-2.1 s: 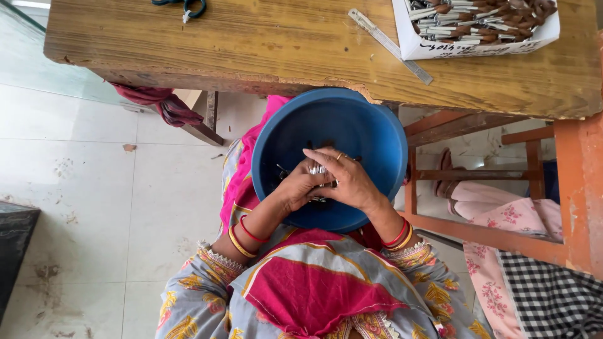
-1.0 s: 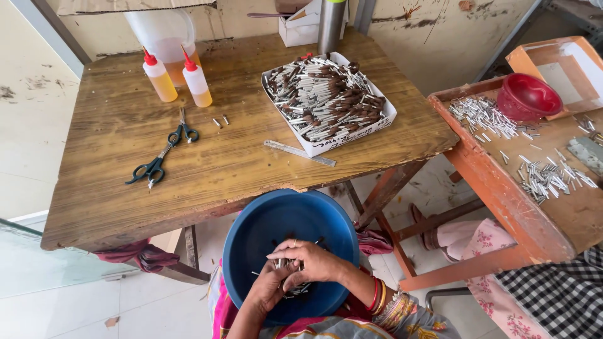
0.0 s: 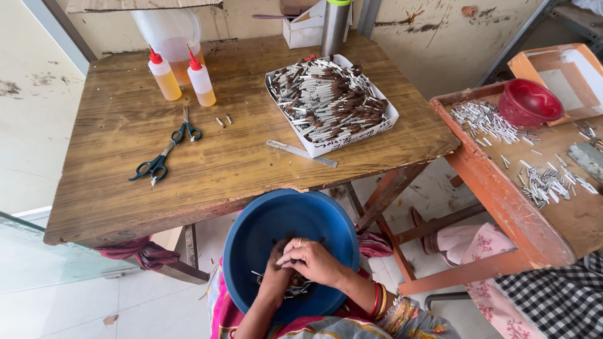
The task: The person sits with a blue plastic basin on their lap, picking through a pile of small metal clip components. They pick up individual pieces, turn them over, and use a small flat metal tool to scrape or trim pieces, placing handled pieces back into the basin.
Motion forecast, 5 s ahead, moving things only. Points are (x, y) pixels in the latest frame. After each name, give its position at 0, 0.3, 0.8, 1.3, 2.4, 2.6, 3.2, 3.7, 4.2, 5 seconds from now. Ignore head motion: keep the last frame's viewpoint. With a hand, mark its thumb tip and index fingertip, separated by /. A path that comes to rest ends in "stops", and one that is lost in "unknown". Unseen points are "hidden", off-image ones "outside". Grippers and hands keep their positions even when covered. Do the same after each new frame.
bundle of small brush heads with metal ferrules: (290, 265) (288, 273) (295, 261) (291, 249) (282, 268) (281, 270) (294, 271) (293, 273) (292, 275) (275, 262)
left hand: (295, 267)/(288, 245) (295, 263)/(294, 249) (289, 282)/(289, 275) (283, 262)/(276, 239) (267, 247)/(288, 241) (256, 247)/(283, 240) (299, 262)/(300, 247) (292, 261)/(292, 255) (301, 264)/(303, 261) (275, 249)/(280, 244)
right hand: (286, 269)/(279, 261) (288, 287)/(269, 250) (297, 246)/(308, 252) (295, 231)/(301, 242) (288, 261)/(284, 250) (285, 262)/(284, 258) (299, 249)/(299, 248) (374, 225)/(379, 214) (287, 288)/(275, 239) (280, 266)/(279, 250)

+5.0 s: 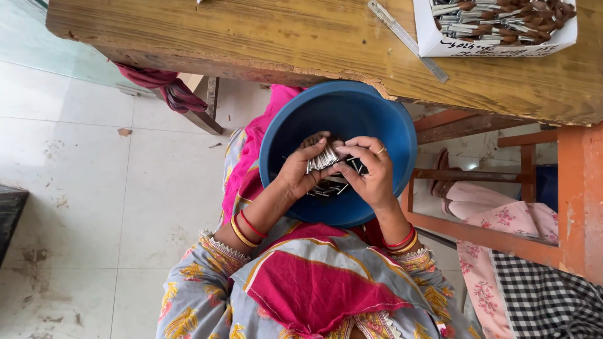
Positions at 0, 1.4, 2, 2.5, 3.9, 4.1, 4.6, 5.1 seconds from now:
bundle of small brush heads with metal ferrules: (321, 157) (355, 153) (342, 193) (327, 170) (321, 184) (321, 181) (330, 172) (317, 189)
left hand: (323, 142)/(329, 138) (326, 184)/(336, 166) (349, 205)/(350, 149) (326, 169)/(322, 141) (330, 168)/(334, 159) (328, 166)/(331, 156) (329, 153)/(331, 139) (324, 180)/(328, 164)
right hand: (330, 168)/(337, 150) (372, 131)/(364, 147) (347, 157)/(359, 168) (336, 186)/(326, 161) (457, 49)/(462, 37) (475, 15)/(483, 1) (340, 189)/(339, 158) (334, 178)/(332, 161)

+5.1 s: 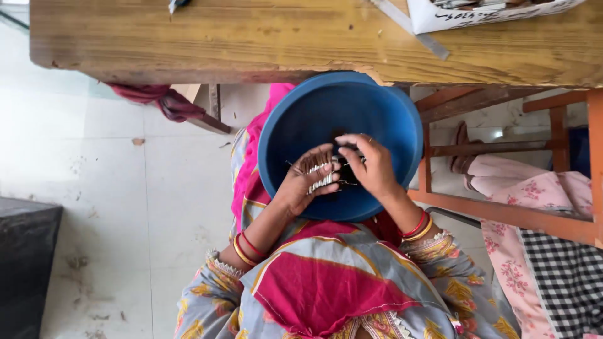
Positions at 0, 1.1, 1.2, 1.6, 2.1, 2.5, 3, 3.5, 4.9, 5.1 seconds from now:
bundle of small brush heads with metal ferrules: (320, 176) (321, 159) (312, 152) (315, 155) (329, 163) (315, 150) (309, 150) (322, 151) (320, 154) (330, 159)
small flat metal comb: hidden (338, 140) (337, 152) (348, 130) (346, 138) (342, 148) (343, 149) (340, 132) (346, 148) (346, 130)
left hand: (327, 167)/(330, 150) (326, 166)/(305, 112) (329, 163)/(306, 109) (329, 158)/(302, 104) (340, 168)/(314, 108) (337, 161)/(305, 103) (328, 160)/(299, 102) (330, 161)/(305, 101) (335, 165)/(313, 103) (340, 167)/(324, 108)
right hand: (336, 164)/(332, 146) (345, 144)/(338, 140) (345, 145)/(337, 143) (349, 139)/(345, 131) (346, 142)/(340, 139) (349, 139)/(342, 138) (346, 137)/(343, 136) (344, 136)/(341, 136) (348, 140)/(345, 138) (351, 135)/(347, 133)

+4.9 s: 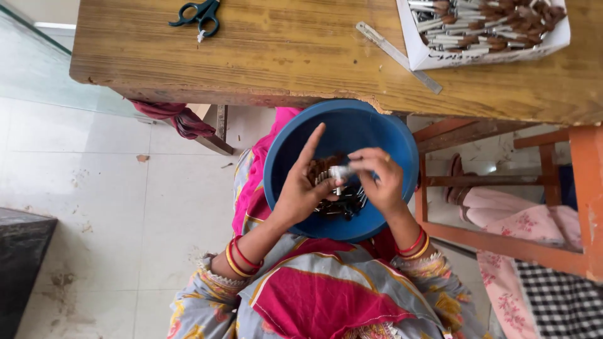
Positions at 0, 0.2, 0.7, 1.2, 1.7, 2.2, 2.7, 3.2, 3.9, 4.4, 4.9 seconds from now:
bundle of small brush heads with metal ferrules: (326, 173) (335, 179) (332, 179) (320, 172) (334, 178) (321, 191) (329, 205) (315, 189) (312, 171) (315, 176) (320, 176)
small flat metal comb: (351, 169) (351, 153) (351, 164) (350, 173) (355, 182) (359, 191) hidden hidden (345, 153) (343, 184) (344, 176)
left hand: (340, 184)/(322, 126) (345, 186)/(332, 131) (345, 188)/(327, 133) (342, 183)/(314, 125) (342, 189)/(323, 130) (323, 161)/(326, 156) (334, 192)/(336, 160) (318, 172)/(318, 152) (313, 165)/(316, 144) (335, 188)/(316, 134) (337, 187)/(314, 128)
right hand: (353, 162)/(351, 159) (356, 157)/(353, 155) (354, 161)/(353, 162) (353, 164)/(351, 165) (349, 164)/(344, 159) (440, 59)/(466, 31) (319, 229)/(306, 179) (332, 170)/(332, 158) (352, 163)/(341, 149) (350, 172)/(343, 171) (349, 170)/(346, 168)

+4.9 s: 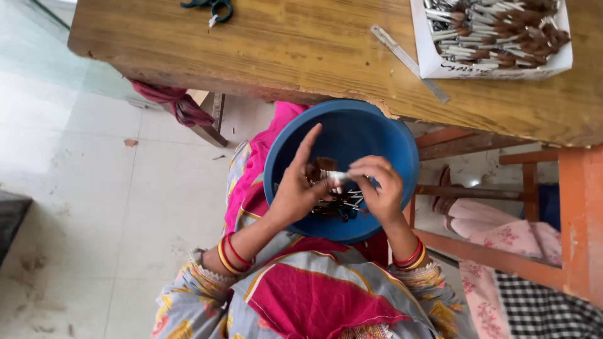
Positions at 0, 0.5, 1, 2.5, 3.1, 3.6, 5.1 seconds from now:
bundle of small brush heads with metal ferrules: (327, 173) (337, 177) (336, 193) (312, 168) (332, 174) (328, 172) (340, 179)
small flat metal comb: (349, 175) (349, 158) hidden (337, 177) (346, 157) (350, 170) (354, 153)
left hand: (343, 186)/(326, 124) (343, 186)/(332, 133) (333, 180)/(335, 170) (323, 181)/(310, 133) (339, 186)/(330, 129) (341, 184)/(327, 126) (348, 185)/(331, 123)
right hand: (354, 169)/(352, 167) (358, 161)/(353, 157) (322, 213)/(319, 174) (354, 169)/(344, 165) (358, 161)/(353, 161) (357, 163)/(354, 162) (356, 155)/(353, 153)

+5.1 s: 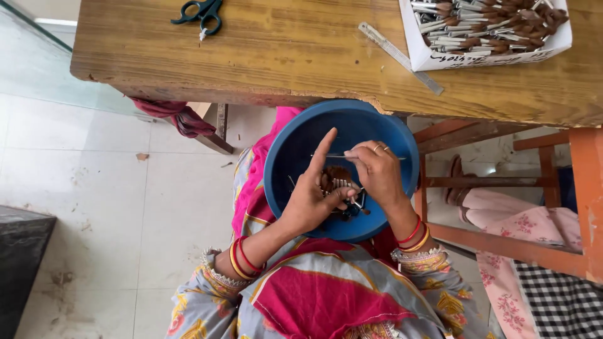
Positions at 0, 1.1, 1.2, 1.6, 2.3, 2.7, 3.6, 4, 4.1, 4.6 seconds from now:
bundle of small brush heads with metal ferrules: (339, 183) (333, 197) (338, 183) (338, 187) (366, 178) (329, 201) (318, 181) (326, 181) (328, 177) (335, 181)
small flat metal comb: (352, 157) (301, 182) (301, 182) (301, 182) (301, 182) (301, 182) (355, 163) (340, 159) (342, 160) (346, 157)
left hand: (348, 188)/(327, 129) (340, 177)/(344, 172) (344, 182)/(343, 168) (346, 196)/(341, 144) (327, 197)/(338, 176) (339, 199)/(340, 183) (324, 176)/(323, 148) (339, 189)/(326, 133) (339, 187)/(321, 129) (346, 188)/(329, 128)
right hand: (355, 158)/(351, 157) (326, 217)/(332, 157) (321, 213)/(338, 155) (328, 204)/(331, 168) (368, 155)/(378, 169) (336, 172)/(343, 172) (355, 169)/(349, 153) (352, 162)/(342, 159) stops

